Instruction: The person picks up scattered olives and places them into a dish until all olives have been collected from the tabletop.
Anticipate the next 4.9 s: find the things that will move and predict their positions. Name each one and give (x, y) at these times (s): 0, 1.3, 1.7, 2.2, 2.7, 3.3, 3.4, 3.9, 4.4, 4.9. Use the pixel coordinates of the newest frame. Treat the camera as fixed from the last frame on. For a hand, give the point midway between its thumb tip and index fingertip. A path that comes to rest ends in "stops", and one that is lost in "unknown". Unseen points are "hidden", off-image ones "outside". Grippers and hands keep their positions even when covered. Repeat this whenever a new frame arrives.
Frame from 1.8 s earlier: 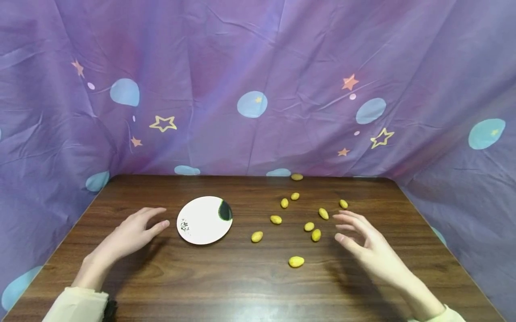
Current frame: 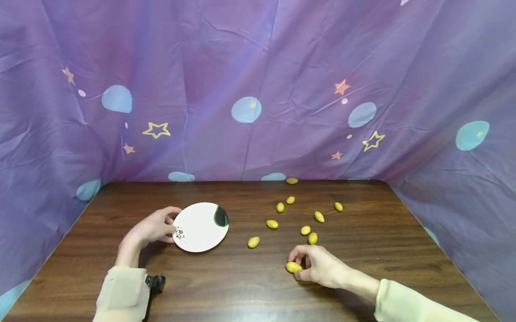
yellow olive: (293, 267) (254, 247) (233, 234) (213, 216) (197, 204) (188, 208) (188, 211) (188, 214) stops
right hand: (300, 268) (260, 248) (240, 235) (221, 218) (205, 206) (198, 209) (196, 210) (197, 214) (195, 211) (201, 198)

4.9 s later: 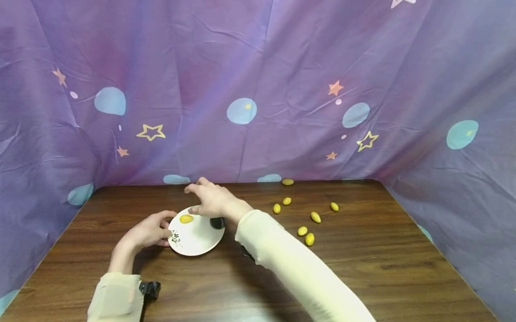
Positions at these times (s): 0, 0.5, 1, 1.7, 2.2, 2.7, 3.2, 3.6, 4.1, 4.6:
yellow olive: (315, 217) (315, 217) (315, 217) (315, 217) (316, 217) (315, 216) (313, 217) (313, 214) (310, 202) (290, 194)
right hand: (197, 200) (225, 188) (271, 187) (313, 200) (322, 211) (320, 216) (319, 218) (320, 214) (316, 202) (295, 195)

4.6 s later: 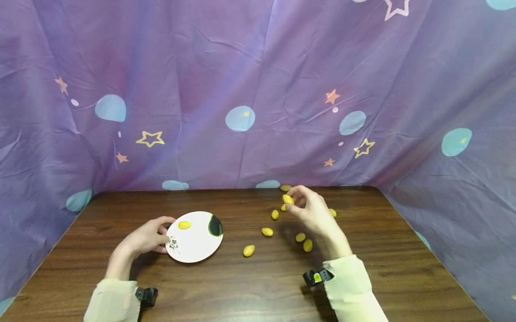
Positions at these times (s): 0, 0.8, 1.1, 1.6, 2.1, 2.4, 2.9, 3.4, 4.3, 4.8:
yellow olive: (288, 199) (218, 236) (199, 232) (178, 230) (177, 234) stops
right hand: (293, 201) (227, 235) (208, 232) (189, 231) (189, 235) (190, 234) (191, 233) (219, 222) (307, 197) (333, 200)

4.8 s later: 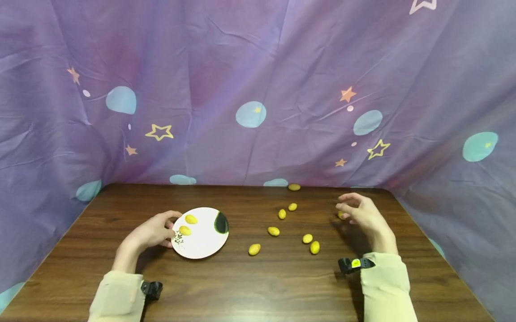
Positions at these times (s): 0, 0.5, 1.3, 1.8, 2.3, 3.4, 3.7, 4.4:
yellow olive: (341, 215) (341, 215) (334, 220) (332, 210) (316, 194) (228, 210) (215, 211) (198, 214)
right hand: (343, 201) (349, 208) (338, 220) (336, 211) (321, 195) (235, 210) (223, 212) (209, 214)

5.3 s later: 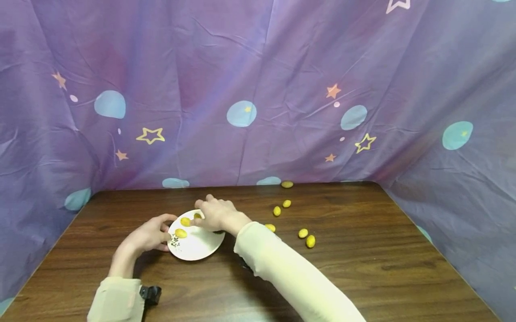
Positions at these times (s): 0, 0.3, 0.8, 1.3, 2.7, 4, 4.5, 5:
yellow olive: (310, 241) (310, 241) (310, 241) (310, 241) (311, 241) (279, 222) (257, 227) (226, 228)
right hand: (203, 213) (212, 211) (261, 204) (312, 221) (316, 240) (285, 220) (264, 226) (234, 227)

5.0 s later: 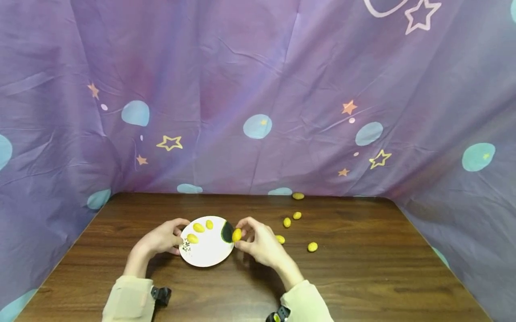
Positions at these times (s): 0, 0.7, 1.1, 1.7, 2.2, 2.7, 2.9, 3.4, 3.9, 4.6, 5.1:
yellow olive: (236, 235) (222, 224) (216, 225) stops
yellow olive: (312, 247) (312, 247) (312, 247) (312, 247) (312, 247) (312, 247) (312, 247) (312, 247) (312, 247) (313, 246) (305, 236)
right hand: (245, 235) (229, 223) (226, 224) (220, 224) (220, 230) (261, 231) (285, 229) (314, 236) (320, 246) (319, 247) (312, 236)

